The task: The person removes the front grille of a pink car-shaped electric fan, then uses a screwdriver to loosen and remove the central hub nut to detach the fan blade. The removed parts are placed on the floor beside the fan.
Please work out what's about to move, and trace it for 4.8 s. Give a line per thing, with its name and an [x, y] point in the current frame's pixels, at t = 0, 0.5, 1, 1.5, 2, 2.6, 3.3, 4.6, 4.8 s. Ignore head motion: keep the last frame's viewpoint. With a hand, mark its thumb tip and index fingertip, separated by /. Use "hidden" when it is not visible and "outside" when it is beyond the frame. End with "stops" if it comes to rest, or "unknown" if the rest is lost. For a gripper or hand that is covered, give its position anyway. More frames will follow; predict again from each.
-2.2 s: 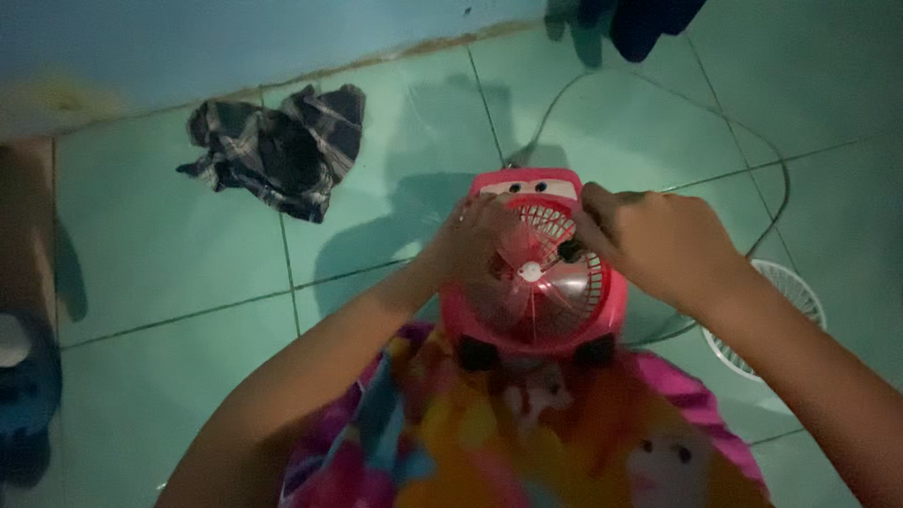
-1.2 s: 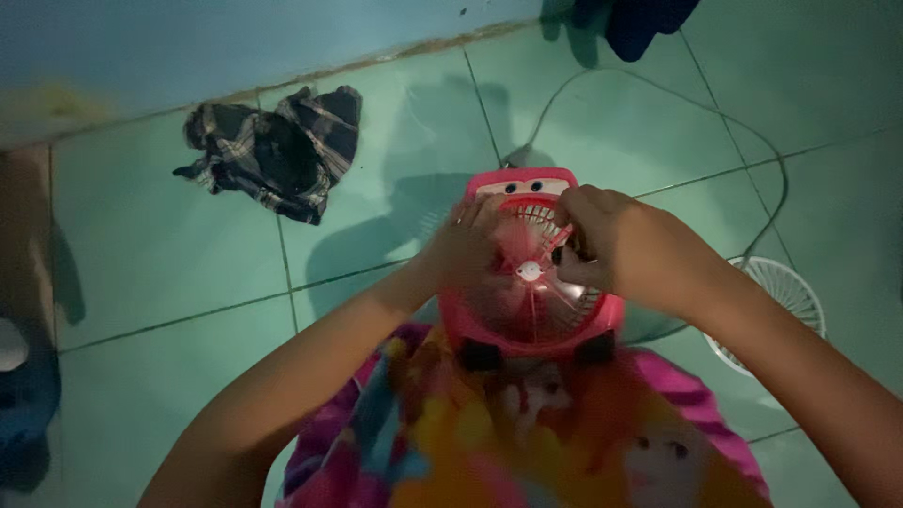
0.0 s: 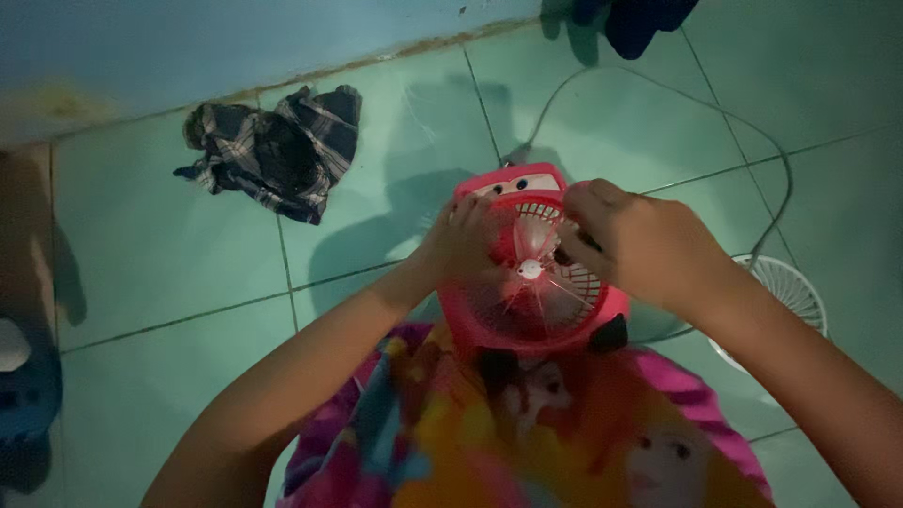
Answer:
left hand: [513, 278]/[508, 205] [512, 262]/[504, 219] [511, 276]/[513, 221] [512, 276]/[517, 231] [502, 258]/[492, 228] [498, 280]/[498, 222] [504, 268]/[506, 210] [506, 274]/[493, 220] [509, 278]/[507, 219]
right hand: [565, 241]/[573, 207] [565, 230]/[591, 204] [569, 249]/[573, 203] [566, 228]/[590, 210] [572, 222]/[587, 203] [569, 229]/[580, 208] [566, 227]/[577, 194] [562, 225]/[587, 213] [562, 220]/[584, 208]

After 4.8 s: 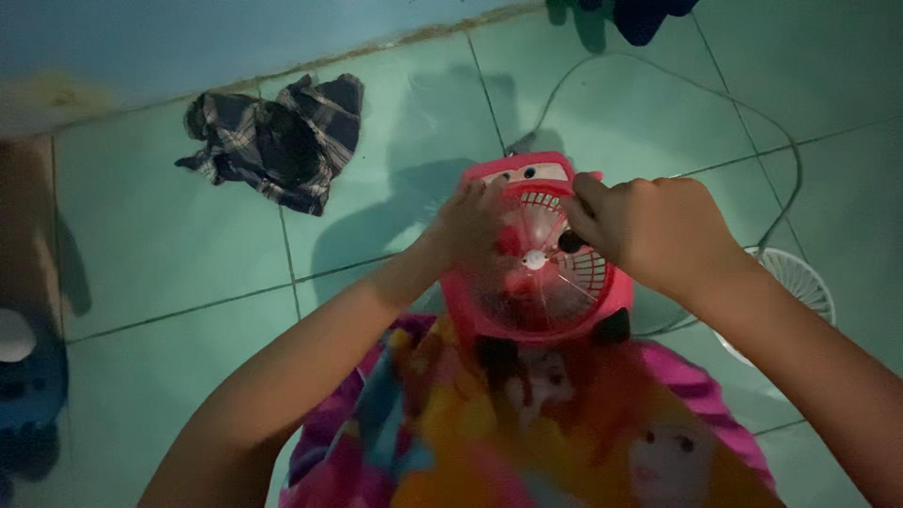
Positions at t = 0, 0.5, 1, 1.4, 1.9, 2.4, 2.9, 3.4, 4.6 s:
left hand: [512, 269]/[511, 209] [512, 266]/[506, 198] [514, 263]/[510, 206] [517, 269]/[511, 213] [519, 265]/[516, 207] [499, 260]/[507, 205] [505, 249]/[509, 211] [505, 264]/[519, 201] [516, 264]/[517, 227]
right hand: [568, 209]/[591, 197] [572, 201]/[592, 185] [569, 220]/[577, 192] [554, 214]/[579, 173] [558, 205]/[582, 188] [555, 228]/[570, 191] [567, 215]/[583, 184] [555, 225]/[570, 194] [567, 240]/[563, 188]

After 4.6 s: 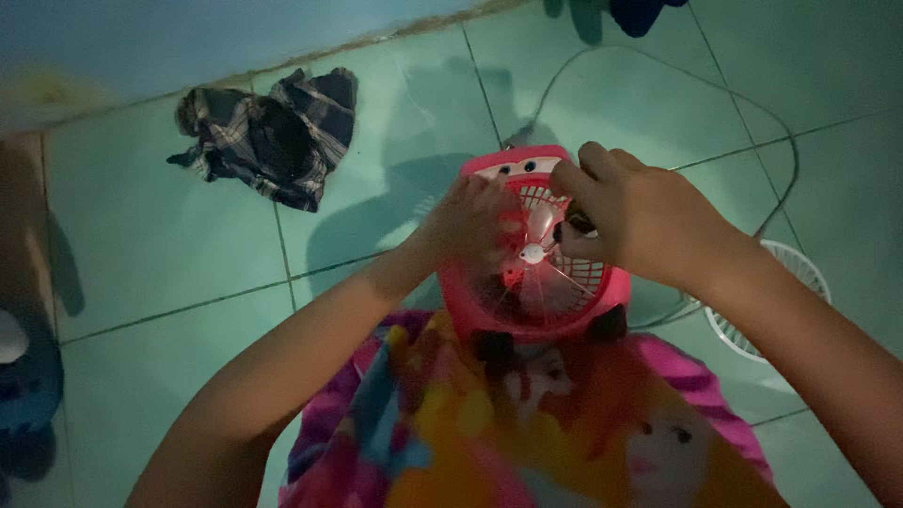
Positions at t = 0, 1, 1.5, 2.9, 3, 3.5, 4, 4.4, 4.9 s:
left hand: [514, 261]/[516, 224] [509, 253]/[509, 205] [493, 247]/[508, 234] [502, 260]/[506, 218] [510, 263]/[510, 210] [505, 261]/[515, 220] [500, 261]/[502, 220] [491, 260]/[495, 213] [500, 258]/[506, 205]
right hand: [566, 238]/[562, 184] [564, 206]/[582, 174] [567, 190]/[589, 184] [572, 224]/[596, 195] [570, 227]/[584, 192] [570, 218]/[575, 177] [557, 210]/[569, 174] [566, 227]/[571, 182] [561, 218]/[576, 177]

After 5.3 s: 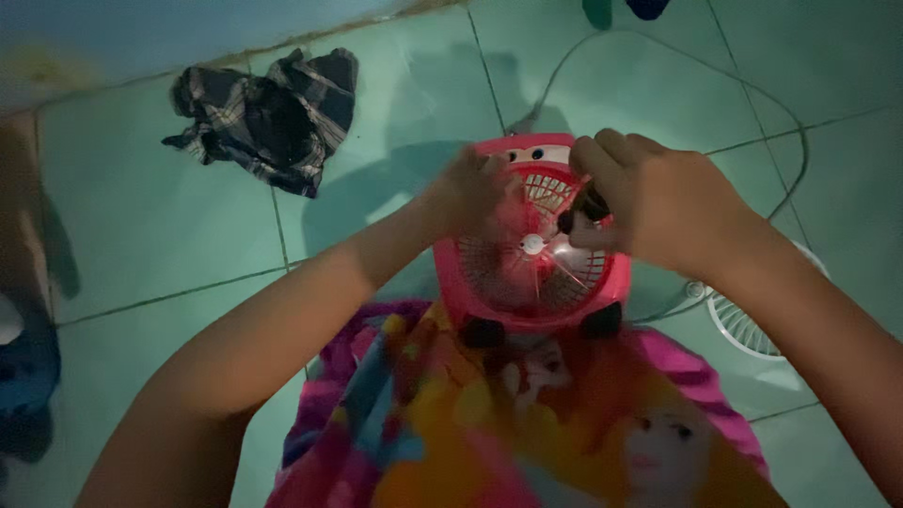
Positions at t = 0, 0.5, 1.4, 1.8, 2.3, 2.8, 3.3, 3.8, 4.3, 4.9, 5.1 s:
black and yellow screwdriver: [580, 213] [578, 217] [587, 215] [583, 214] [580, 213] [580, 216] [573, 200] [575, 217] [564, 230] [576, 208] [577, 204]
left hand: [485, 224]/[510, 183] [506, 250]/[514, 203] [501, 243]/[503, 192] [492, 256]/[514, 200] [499, 239]/[501, 212] [491, 218]/[521, 171] [494, 245]/[514, 193] [495, 251]/[506, 198] [497, 258]/[506, 192] [488, 226]/[516, 187] [484, 244]/[501, 191]
right hand: [577, 220]/[580, 166] [577, 229]/[578, 193] [594, 176]/[618, 161] [587, 182]/[611, 161] [586, 175]/[609, 160] [589, 181]/[618, 171] [557, 209]/[573, 168] [562, 200]/[591, 163] [549, 244]/[541, 194] [567, 201]/[587, 159] [565, 216]/[571, 164]

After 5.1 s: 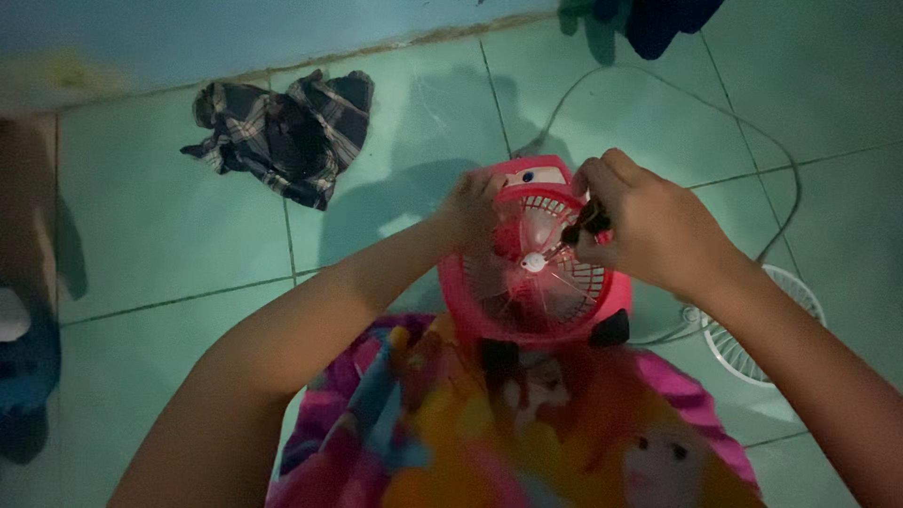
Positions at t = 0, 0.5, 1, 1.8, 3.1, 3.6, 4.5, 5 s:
black and yellow screwdriver: [584, 226] [586, 236] [597, 250] [598, 250] [730, 222] [712, 225] [664, 243] [713, 256]
tiny metal screw: hidden hidden hidden hidden [588, 227] [576, 206] [590, 185] hidden
left hand: [490, 261]/[507, 211] [498, 253]/[513, 217] [509, 252]/[526, 210] [501, 253]/[523, 209] [579, 242]/[583, 217] [564, 201]/[572, 206] [579, 174]/[575, 179] [548, 194]/[550, 194]
right hand: [573, 236]/[579, 188] [569, 247]/[583, 195] [577, 274]/[600, 214] [578, 270]/[590, 226] [785, 207]/[788, 204] [740, 249]/[774, 216] [690, 260]/[649, 263] [702, 274]/[691, 279]

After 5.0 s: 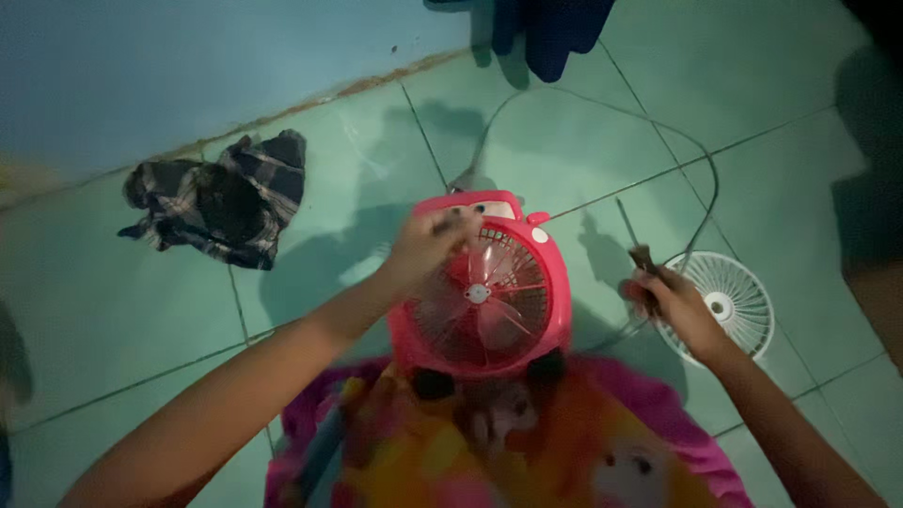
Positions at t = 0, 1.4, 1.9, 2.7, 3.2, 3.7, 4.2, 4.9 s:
black and yellow screwdriver: [642, 260] [600, 288] [599, 292] [599, 292] [599, 292] [599, 292] [599, 292] [585, 292]
tiny metal screw: hidden hidden [522, 314] [615, 281] [655, 266] [643, 272] hidden hidden
left hand: [472, 226]/[477, 224] [522, 301]/[528, 292] [513, 323]/[505, 308] [511, 335]/[516, 304] [434, 270]/[442, 259] [423, 290]/[428, 278] [431, 279]/[430, 275] [434, 272]/[439, 260]
right hand: [638, 277]/[632, 282] [590, 306]/[577, 303] [544, 320]/[522, 318] [581, 292]/[569, 288] [661, 271]/[663, 263] [652, 279]/[656, 273] [654, 275]/[652, 274] [593, 322]/[611, 315]

